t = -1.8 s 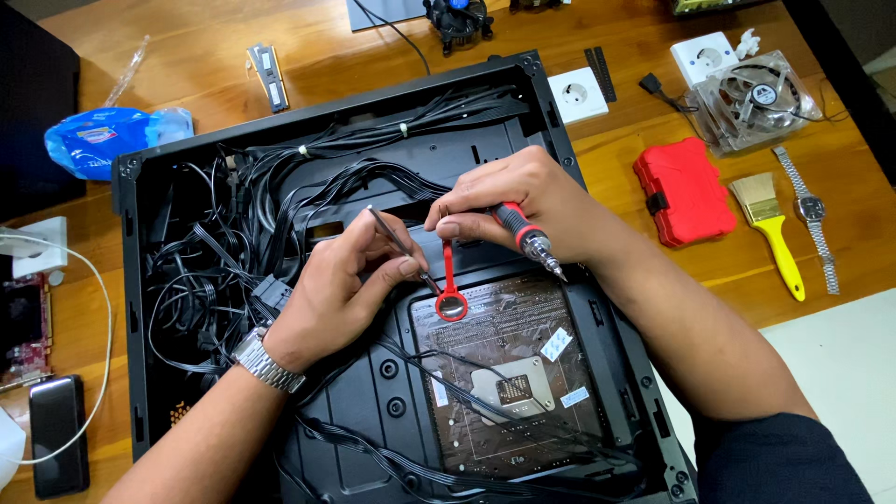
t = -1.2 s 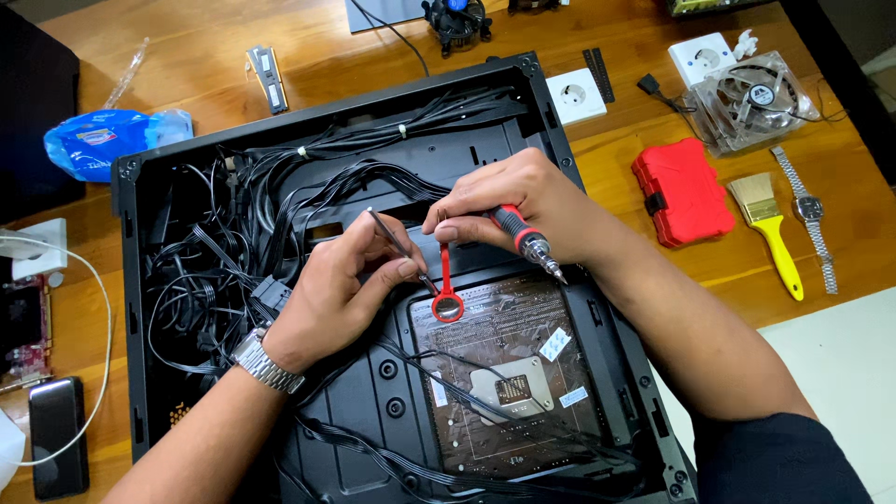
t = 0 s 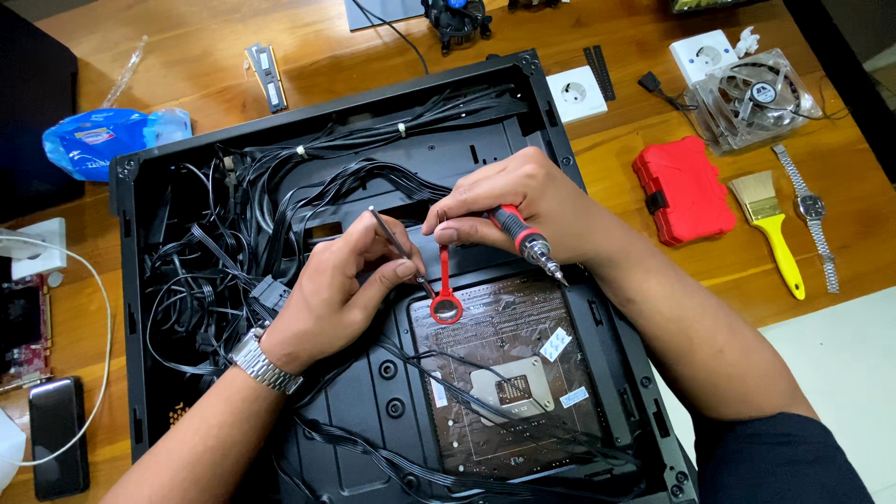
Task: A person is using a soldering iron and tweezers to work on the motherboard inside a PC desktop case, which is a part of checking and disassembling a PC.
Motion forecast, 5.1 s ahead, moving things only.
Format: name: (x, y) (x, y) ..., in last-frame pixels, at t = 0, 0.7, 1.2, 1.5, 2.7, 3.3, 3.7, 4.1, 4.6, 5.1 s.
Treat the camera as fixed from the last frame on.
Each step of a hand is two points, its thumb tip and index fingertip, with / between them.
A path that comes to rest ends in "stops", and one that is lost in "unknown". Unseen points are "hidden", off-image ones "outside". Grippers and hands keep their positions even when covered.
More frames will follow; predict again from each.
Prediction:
red and black screwdriver: (524, 234) (523, 234) (525, 235) (526, 236) (516, 231) (520, 233) (521, 234) (541, 224) (539, 200) (529, 242)
left hand: (411, 264)/(416, 251) (412, 264)/(416, 251) (412, 263)/(416, 249) (411, 260)/(415, 247) (407, 258)/(413, 248) (407, 258)/(412, 248) (404, 257)/(409, 247) (399, 249)/(408, 239) (401, 256)/(406, 244) (405, 258)/(405, 251)
right hand: (437, 236)/(416, 230) (437, 236)/(416, 232) (437, 239)/(416, 231) (435, 242)/(413, 235) (436, 234)/(419, 229) (436, 241)/(418, 233) (437, 239)/(418, 233) (435, 208)/(429, 211) (439, 188)/(442, 205) (434, 234)/(426, 239)

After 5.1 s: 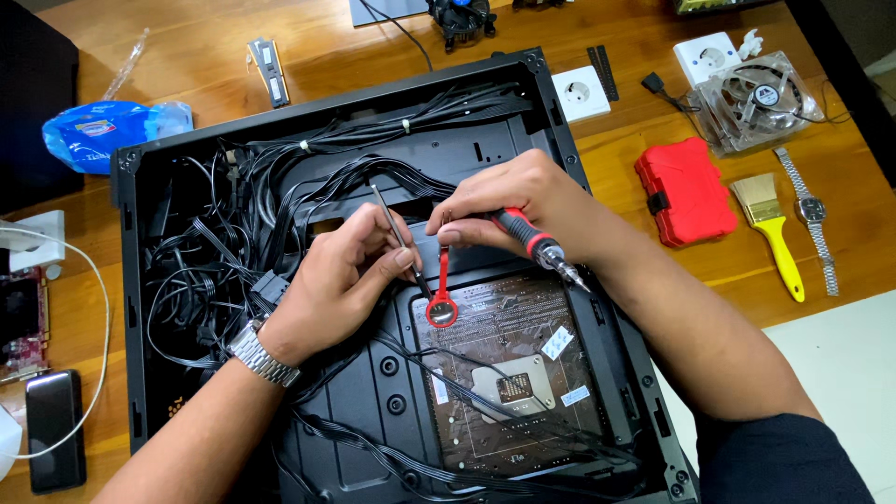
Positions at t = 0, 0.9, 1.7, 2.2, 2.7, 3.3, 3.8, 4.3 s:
right hand: (438, 229)/(431, 235) (441, 233)/(423, 230) (440, 240)/(420, 233) (440, 237)/(419, 233) (440, 242)/(420, 236) stops

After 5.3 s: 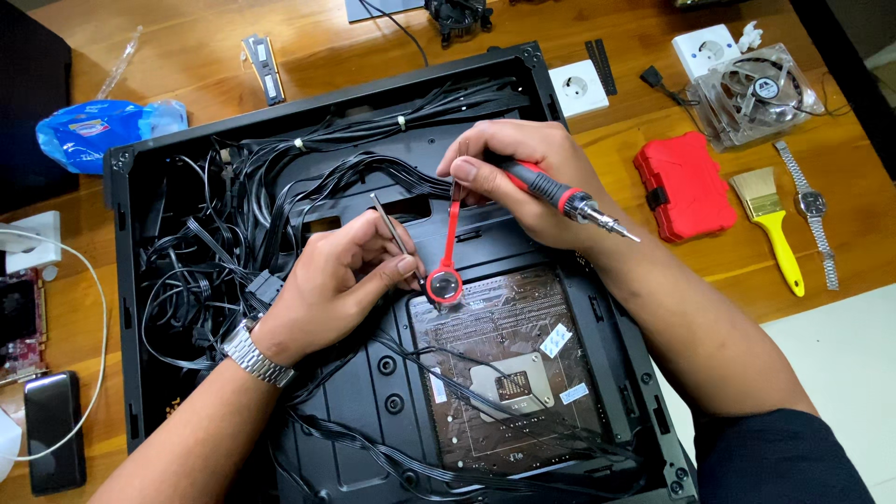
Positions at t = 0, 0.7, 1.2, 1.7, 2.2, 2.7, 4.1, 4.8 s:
red magnifier with metal tweezer handle: (451, 241) (488, 221) (514, 293) (513, 290) (514, 289) (515, 288) (515, 289) (530, 279)
red and black screwdriver: (560, 196) (652, 204) (653, 387) (630, 339) (627, 324) (630, 320) (636, 345) (669, 338)
left hand: (410, 261)/(408, 261) (413, 265)/(405, 261) (415, 264)/(410, 256) (417, 264)/(419, 245) (416, 262)/(417, 243) (415, 262)/(416, 243) (416, 263)/(419, 245) (411, 255)/(415, 236)
right hand: (453, 162)/(458, 190) (532, 128)/(514, 114) (574, 292)/(588, 276) (563, 270)/(568, 269) (563, 266)/(566, 268) (561, 265)/(566, 268) (571, 270)/(568, 267) (592, 257)/(591, 254)

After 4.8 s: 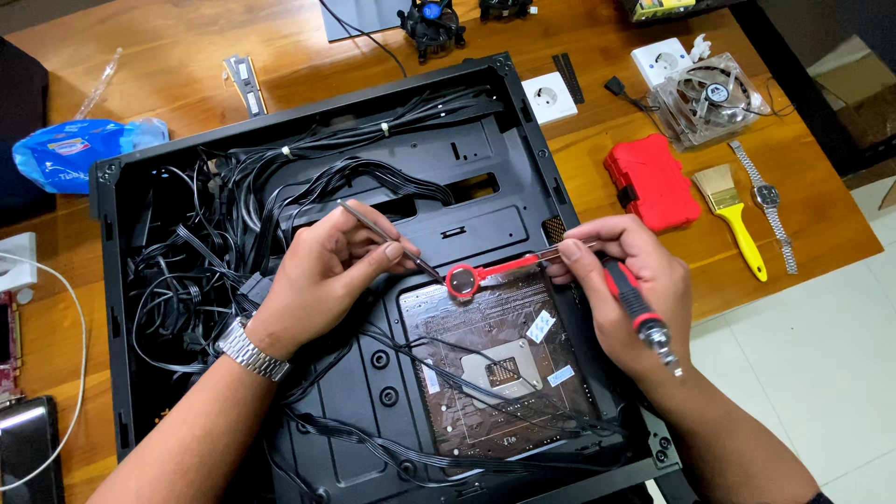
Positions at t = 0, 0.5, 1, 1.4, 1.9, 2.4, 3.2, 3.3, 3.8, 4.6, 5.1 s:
thin metal tweezers: (392, 242) (413, 211) (421, 213) (425, 216) (430, 217) (432, 220) (428, 217) (429, 217) (433, 219) stops
red magnifier with metal tweezer handle: (511, 266) (507, 268) (500, 271) (504, 269) (509, 270) (513, 268) (524, 267) (525, 267) (527, 268) (533, 266) (541, 263)
red and black screwdriver: (640, 311) (634, 315) (631, 330) (619, 329) (617, 327) (619, 328) (633, 321) (633, 323) (633, 326) (637, 330) (645, 328)
left hand: (397, 250)/(401, 232) (424, 221)/(429, 207) (426, 218)/(421, 226) (431, 222)/(426, 228) (435, 224)/(431, 230) (438, 226)/(433, 231) (431, 213)/(420, 210) (432, 214)/(421, 211) (435, 218)/(425, 213) stops
right hand: (566, 241)/(565, 239) (557, 245)/(558, 244) (550, 258)/(554, 250) (551, 254)/(554, 250) (555, 252)/(557, 249) (559, 251)/(562, 246) (575, 246)/(577, 241) (576, 246)/(577, 243) (578, 248)/(580, 245) (585, 246)/(585, 245) (596, 246)/(597, 243)

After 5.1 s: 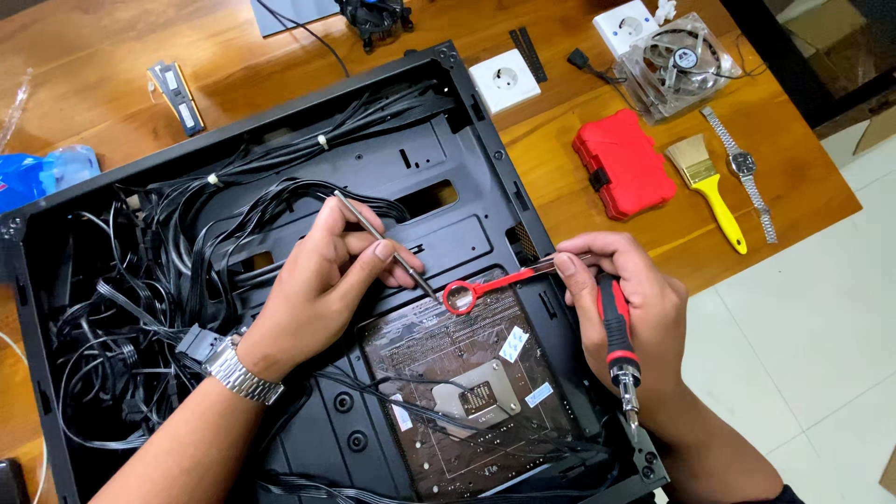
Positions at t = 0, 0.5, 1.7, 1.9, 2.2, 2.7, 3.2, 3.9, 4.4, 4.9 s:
thin metal tweezers: (388, 248) (383, 247) (387, 255) (386, 255) (385, 256) (376, 259) (396, 288) (410, 316) (405, 306) (409, 317)
red magnifier with metal tweezer handle: (505, 281) (517, 271) (531, 262) (531, 263) (531, 262) (514, 272) (461, 307) (417, 304) (414, 295) (416, 308)
red and black screwdriver: (620, 346) (629, 332) (658, 312) (658, 313) (661, 311) (660, 310) (603, 336) (622, 269) (623, 117) (582, 183)
left hand: (388, 246)/(379, 242) (389, 249)/(377, 243) (392, 253)/(381, 248) (392, 253)/(381, 248) (390, 253)/(382, 247) (378, 246)/(383, 249) (400, 285)/(403, 305) (414, 289)/(427, 320) (407, 282)/(417, 314) (413, 292)/(421, 323)
right hand: (562, 258)/(563, 253) (575, 247)/(578, 242) (592, 239)/(592, 234) (592, 239)/(592, 234) (593, 237)/(593, 235) (575, 238)/(576, 232) (505, 264)/(503, 250) (481, 219)/(469, 231) (598, 163)/(669, 59) (498, 222)/(534, 191)

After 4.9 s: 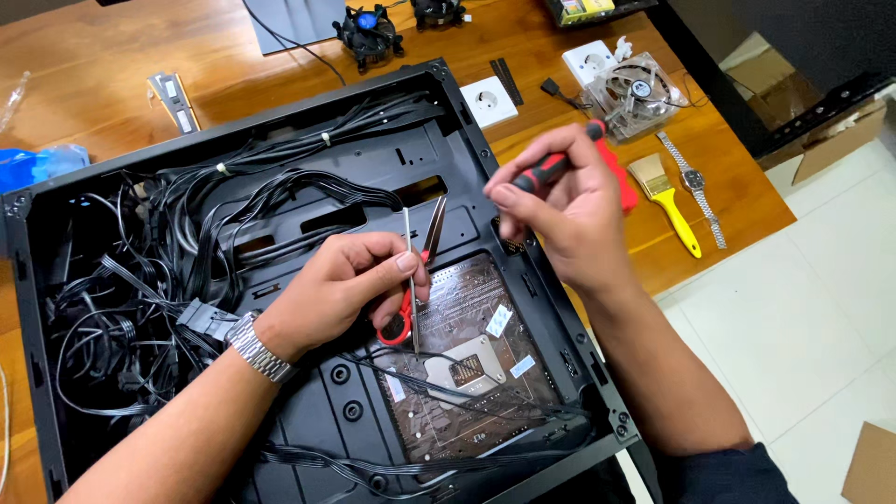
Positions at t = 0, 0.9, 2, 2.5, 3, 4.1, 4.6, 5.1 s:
thin metal tweezers: (412, 283) (415, 300) (414, 289) (388, 239) (405, 240) (408, 243) (397, 228) (386, 222)
red magnifier with metal tweezer handle: (419, 274) (425, 288) (429, 293) (506, 259) (502, 254) (497, 208) (450, 196) (453, 192)
red and black screwdriver: (563, 158) (520, 134) (446, 181) (562, 153) (565, 152) (569, 114) (453, 60) (452, 74)
left hand: (417, 258)/(422, 290) (422, 278)/(426, 305) (414, 266)/(426, 296) (378, 218)/(396, 235) (401, 224)/(410, 239) (407, 231)/(415, 247) (393, 214)/(398, 230) (389, 220)/(389, 231)
right hand: (493, 193)/(523, 166) (479, 197)/(487, 106) (440, 220)/(468, 282) (550, 192)/(530, 240) (549, 205)/(526, 240) (554, 152)/(525, 182) (460, 125)/(456, 157) (452, 137)/(457, 165)

